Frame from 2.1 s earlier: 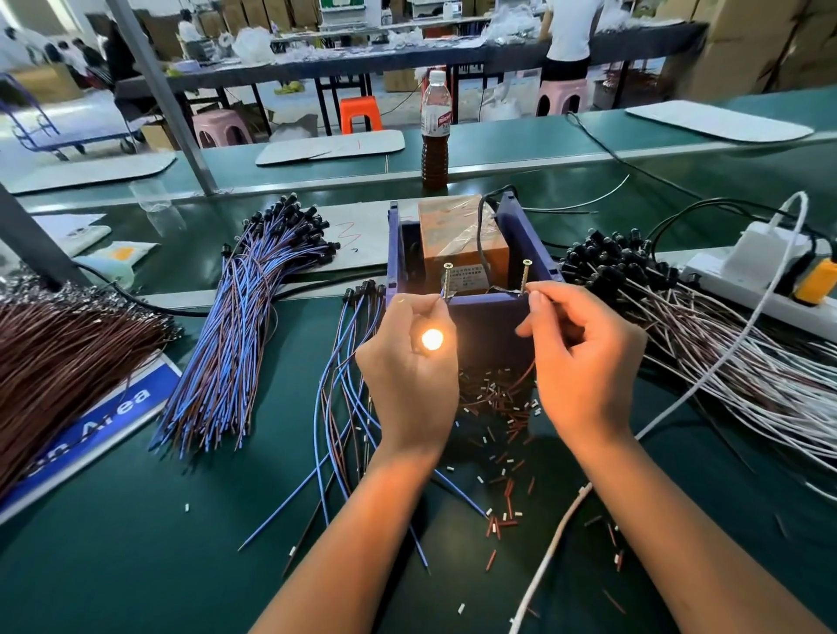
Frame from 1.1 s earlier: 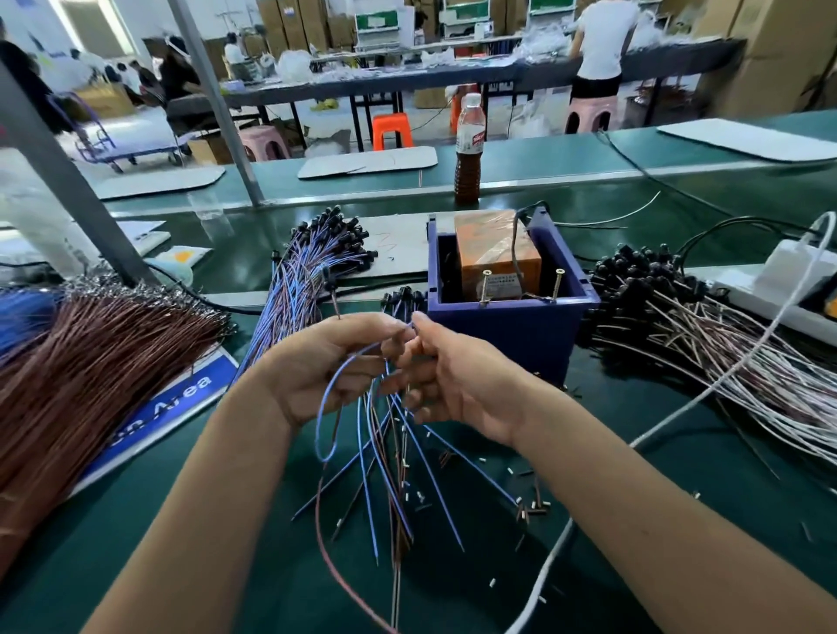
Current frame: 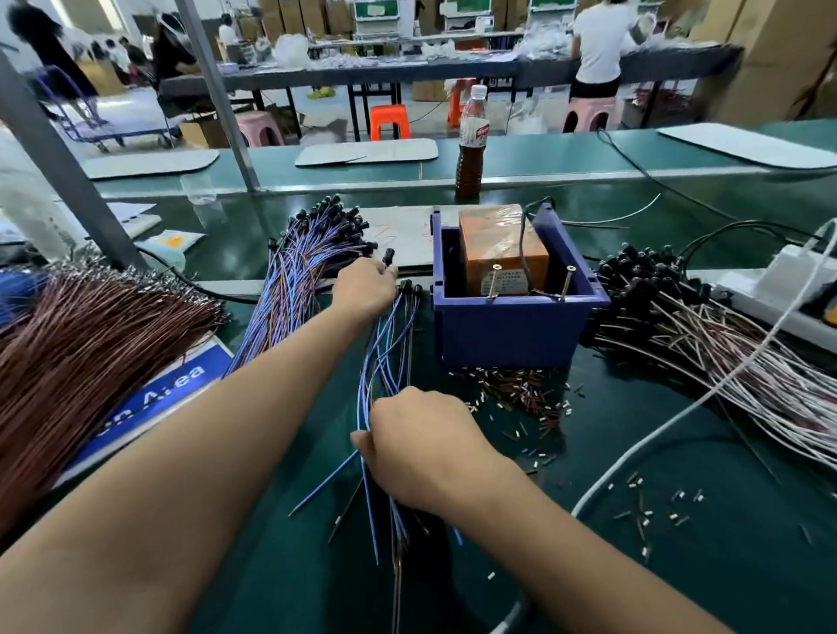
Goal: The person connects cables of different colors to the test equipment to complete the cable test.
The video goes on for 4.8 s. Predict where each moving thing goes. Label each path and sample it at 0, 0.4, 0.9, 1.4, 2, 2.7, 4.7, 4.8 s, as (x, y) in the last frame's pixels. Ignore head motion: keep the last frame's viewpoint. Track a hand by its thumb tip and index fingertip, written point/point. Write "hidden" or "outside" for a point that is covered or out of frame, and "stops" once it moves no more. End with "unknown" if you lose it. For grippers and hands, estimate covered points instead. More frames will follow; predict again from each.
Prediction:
blue and brown wire pair with indicator lamp: hidden hidden hidden hidden hidden hidden (424, 278) (453, 346)
left hand: (392, 266)/(389, 295) (422, 319)/(382, 318) (383, 316)/(386, 322) (374, 295)/(372, 298) (264, 292)/(274, 295) (273, 258)/(267, 262) unknown
right hand: (355, 430)/(398, 444) (348, 393)/(405, 400) (371, 413)/(378, 414) (348, 384)/(384, 403) (312, 320)/(321, 318) (311, 309)/(311, 323) (555, 320)/(555, 332) (566, 326)/(565, 335)

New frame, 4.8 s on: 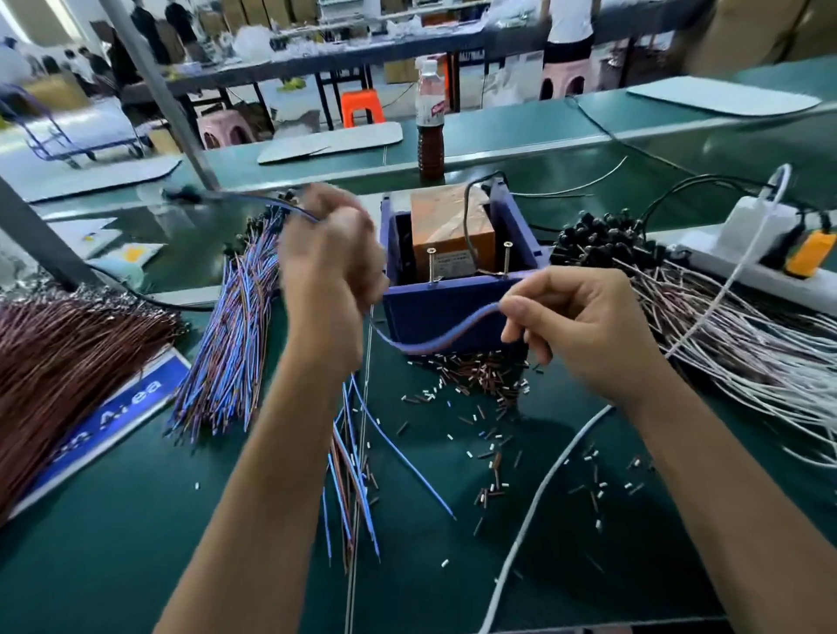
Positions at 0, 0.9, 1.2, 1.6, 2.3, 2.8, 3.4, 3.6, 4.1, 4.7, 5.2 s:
blue and brown wire pair with indicator lamp: (386, 337) (348, 349) (480, 463) (463, 468) (451, 484) (449, 488) (483, 463) (475, 414) (458, 397) stops
left hand: (350, 218)/(355, 236) (235, 217)/(256, 219) (527, 348)/(504, 345) (499, 351)/(495, 349) (502, 357)/(501, 366) (497, 356)/(490, 367) (492, 325)/(493, 340) (449, 300)/(459, 316) (411, 289)/(415, 286) (421, 291)/(429, 284) (416, 288)/(427, 284)
right hand: (504, 304)/(504, 314) (509, 347)/(518, 359) (510, 329)/(509, 344) (505, 328)/(505, 342) (504, 326)/(511, 352) (499, 337)/(497, 344) (511, 321)/(506, 324) (524, 304)/(521, 311) (523, 270)/(514, 271) stops

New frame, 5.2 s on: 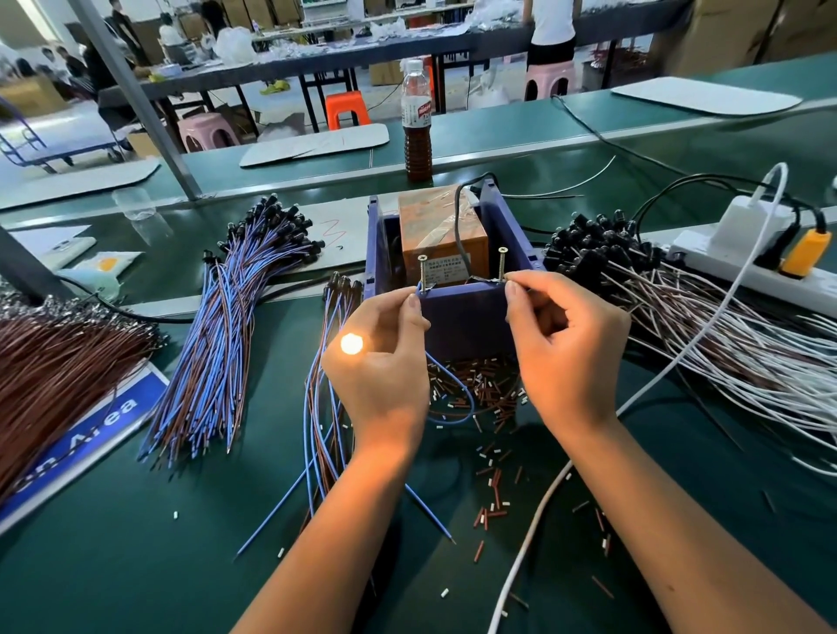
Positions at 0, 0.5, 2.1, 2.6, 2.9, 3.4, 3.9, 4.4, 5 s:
blue and brown wire pair with indicator lamp: (458, 418) (378, 432) hidden hidden hidden hidden hidden hidden hidden
blue and brown wire pair with indicator lamp: hidden hidden hidden (175, 127) (317, 229) (469, 301) (509, 361) (517, 354) (444, 435)
left hand: (407, 297)/(419, 293) (367, 294)/(373, 301) (204, 289)/(197, 290) (156, 86)/(196, 117) outside (459, 286)/(454, 307) (502, 343)/(505, 326) (526, 360)/(524, 352) (489, 335)/(486, 354)
right hand: (522, 282)/(511, 278) (509, 299)/(482, 335) (203, 381)/(244, 391) (225, 325)/(232, 357) unknown

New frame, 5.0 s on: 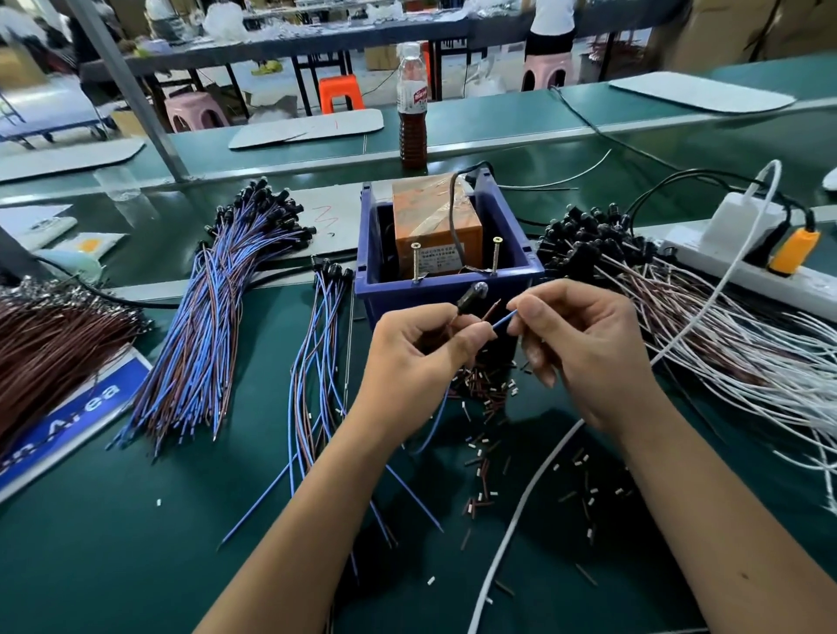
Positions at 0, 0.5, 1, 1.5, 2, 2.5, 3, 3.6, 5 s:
blue and brown wire pair with indicator lamp: (434, 425) (431, 410) (464, 397) (460, 399) (455, 411) (457, 410) (455, 410) (248, 405) (310, 321)
left hand: (481, 326)/(477, 344) (467, 315)/(476, 333) (427, 287)/(431, 316) (395, 279)/(399, 289) (396, 285)/(404, 295) (394, 288)/(405, 298) (394, 288)/(407, 296) (290, 258)/(308, 272) (300, 241)/(281, 259)
right hand: (522, 301)/(510, 309) (525, 304)/(515, 295) (534, 281)/(523, 287) (519, 268)/(506, 263) (516, 278)/(503, 263) (521, 277)/(509, 263) (522, 278)/(508, 266) (329, 310)/(304, 355) (242, 388)/(284, 386)

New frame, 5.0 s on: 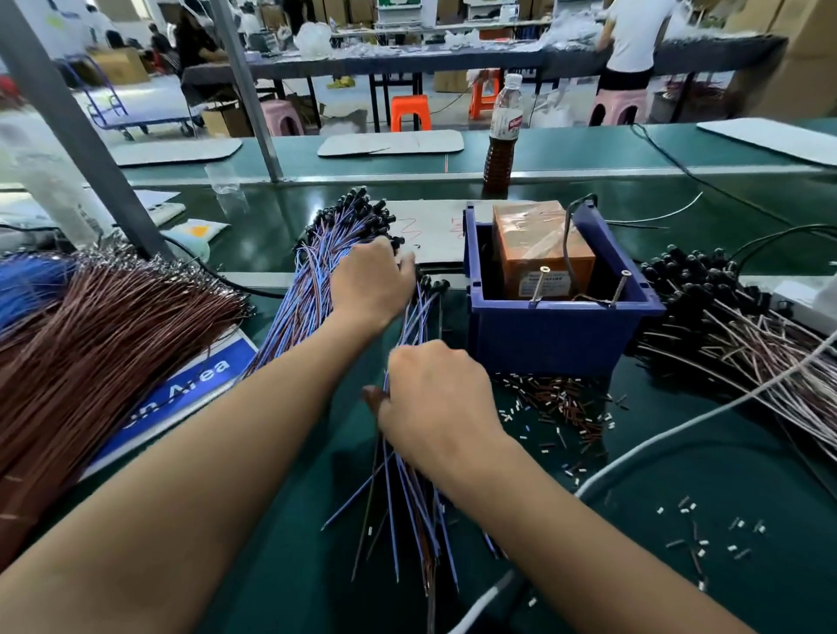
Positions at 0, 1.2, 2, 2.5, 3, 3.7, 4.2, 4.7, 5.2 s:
blue and brown wire pair with indicator lamp: hidden (362, 251) hidden hidden (476, 395) (580, 385) (580, 385) (535, 357) (569, 372)
left hand: (405, 250)/(383, 265) (341, 193)/(352, 187) unknown
right hand: (356, 381)/(399, 385) (399, 278)/(397, 306) (328, 221)/(315, 247) (382, 296)/(343, 334) (629, 342)/(607, 356) (620, 358)/(612, 360) (604, 353)/(601, 369) (658, 332)/(656, 339) (611, 354)/(590, 348)

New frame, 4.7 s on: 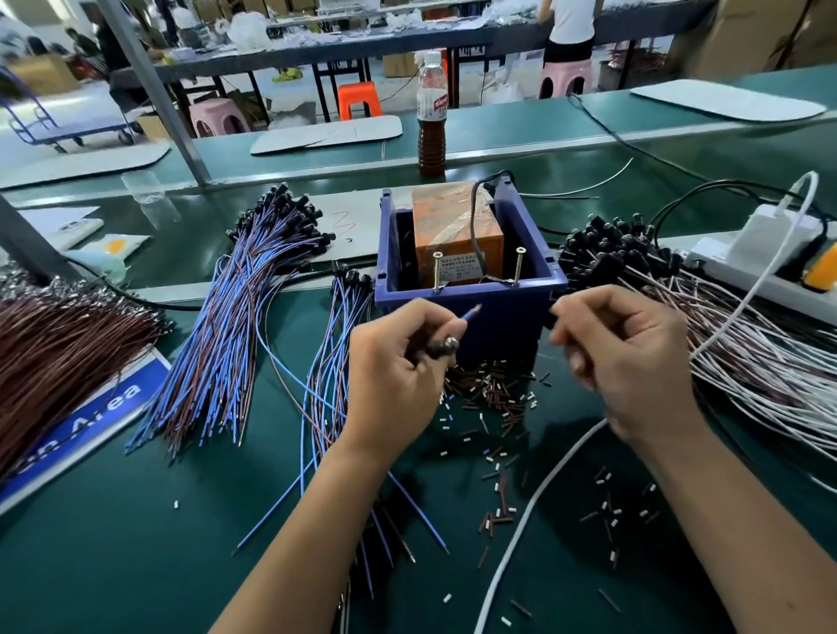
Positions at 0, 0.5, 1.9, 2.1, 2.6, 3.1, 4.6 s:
blue and brown wire pair with indicator lamp: (442, 345) (472, 357) (414, 322) (412, 323) (397, 325) (400, 331) (392, 326)
left hand: (447, 326)/(456, 340) (478, 328)/(481, 348) (423, 293)/(430, 297) (423, 291)/(430, 296) (411, 289)/(420, 298) (424, 292)/(433, 291) (410, 287)/(425, 297)
right hand: (558, 306)/(557, 313) (506, 335)/(489, 330) (528, 277)/(518, 279) (529, 278)/(519, 278) (535, 274)/(526, 280) (532, 280)/(526, 281) (556, 277)/(543, 279)

